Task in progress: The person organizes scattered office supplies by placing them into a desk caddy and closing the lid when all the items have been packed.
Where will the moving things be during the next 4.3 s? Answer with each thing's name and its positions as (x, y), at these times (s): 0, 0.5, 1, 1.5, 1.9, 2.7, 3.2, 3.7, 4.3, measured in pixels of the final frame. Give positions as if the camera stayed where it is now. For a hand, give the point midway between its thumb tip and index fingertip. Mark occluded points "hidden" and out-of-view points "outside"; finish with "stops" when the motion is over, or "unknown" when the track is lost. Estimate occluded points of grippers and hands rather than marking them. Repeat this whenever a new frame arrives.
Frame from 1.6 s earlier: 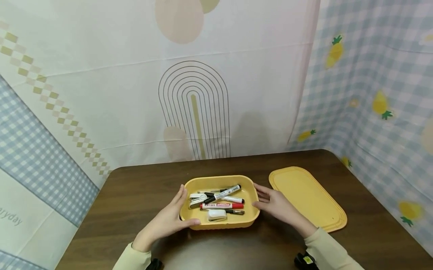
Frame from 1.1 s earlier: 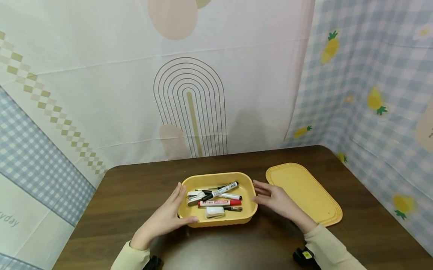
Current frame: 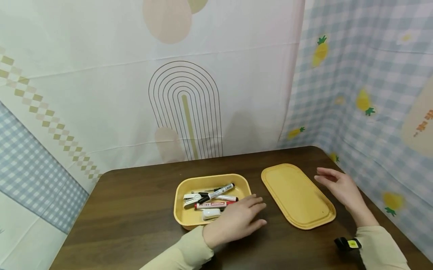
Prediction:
yellow plastic lid: (298, 196) (298, 196) (298, 196) (298, 196) (298, 194) (296, 192) (294, 190) (295, 188) (303, 178)
left hand: (267, 212) (295, 232) (290, 232) (290, 236) (290, 239) (290, 239) (289, 240) (293, 230) (282, 188)
right hand: (317, 172) (318, 183) (316, 185) (315, 186) (316, 185) (313, 183) (311, 178) (312, 175) (319, 165)

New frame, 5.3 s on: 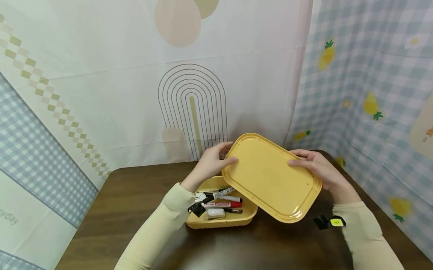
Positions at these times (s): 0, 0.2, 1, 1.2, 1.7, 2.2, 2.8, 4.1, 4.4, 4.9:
yellow plastic lid: (271, 177) (266, 180) (250, 172) (245, 166) (234, 159) (230, 159) (221, 159) (216, 164) stops
left hand: (237, 150) (233, 157) (221, 157) (213, 154) (202, 152) (200, 156) (193, 159) (184, 164) stops
right hand: (287, 158) (279, 161) (273, 155) (276, 154) (272, 160) (267, 159) (256, 155) (255, 158) (256, 160) (262, 147)

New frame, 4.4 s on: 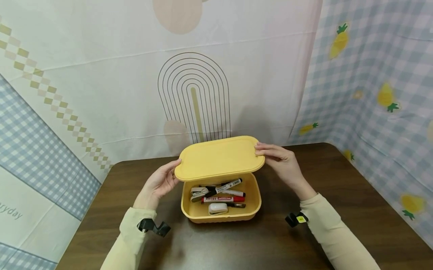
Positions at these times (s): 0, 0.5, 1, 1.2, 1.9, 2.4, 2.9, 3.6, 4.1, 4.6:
yellow plastic lid: (220, 158) (221, 157) (221, 159) (220, 158) (222, 167) (221, 181) (221, 187) (222, 190) stops
left hand: (184, 160) (185, 161) (187, 161) (186, 160) (181, 161) (183, 174) (187, 180) (189, 186) stops
right hand: (260, 156) (267, 142) (261, 145) (260, 145) (263, 155) (258, 171) (257, 176) (256, 179) stops

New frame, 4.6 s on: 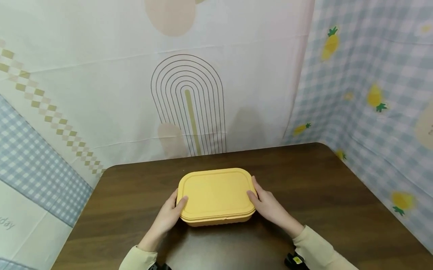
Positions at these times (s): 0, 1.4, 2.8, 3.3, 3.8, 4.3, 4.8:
left hand: (187, 190) (186, 195) (195, 194) (203, 196) (204, 197) (197, 185) (178, 179)
right hand: (252, 182) (251, 186) (243, 185) (230, 189) (230, 187) (233, 178) (249, 169)

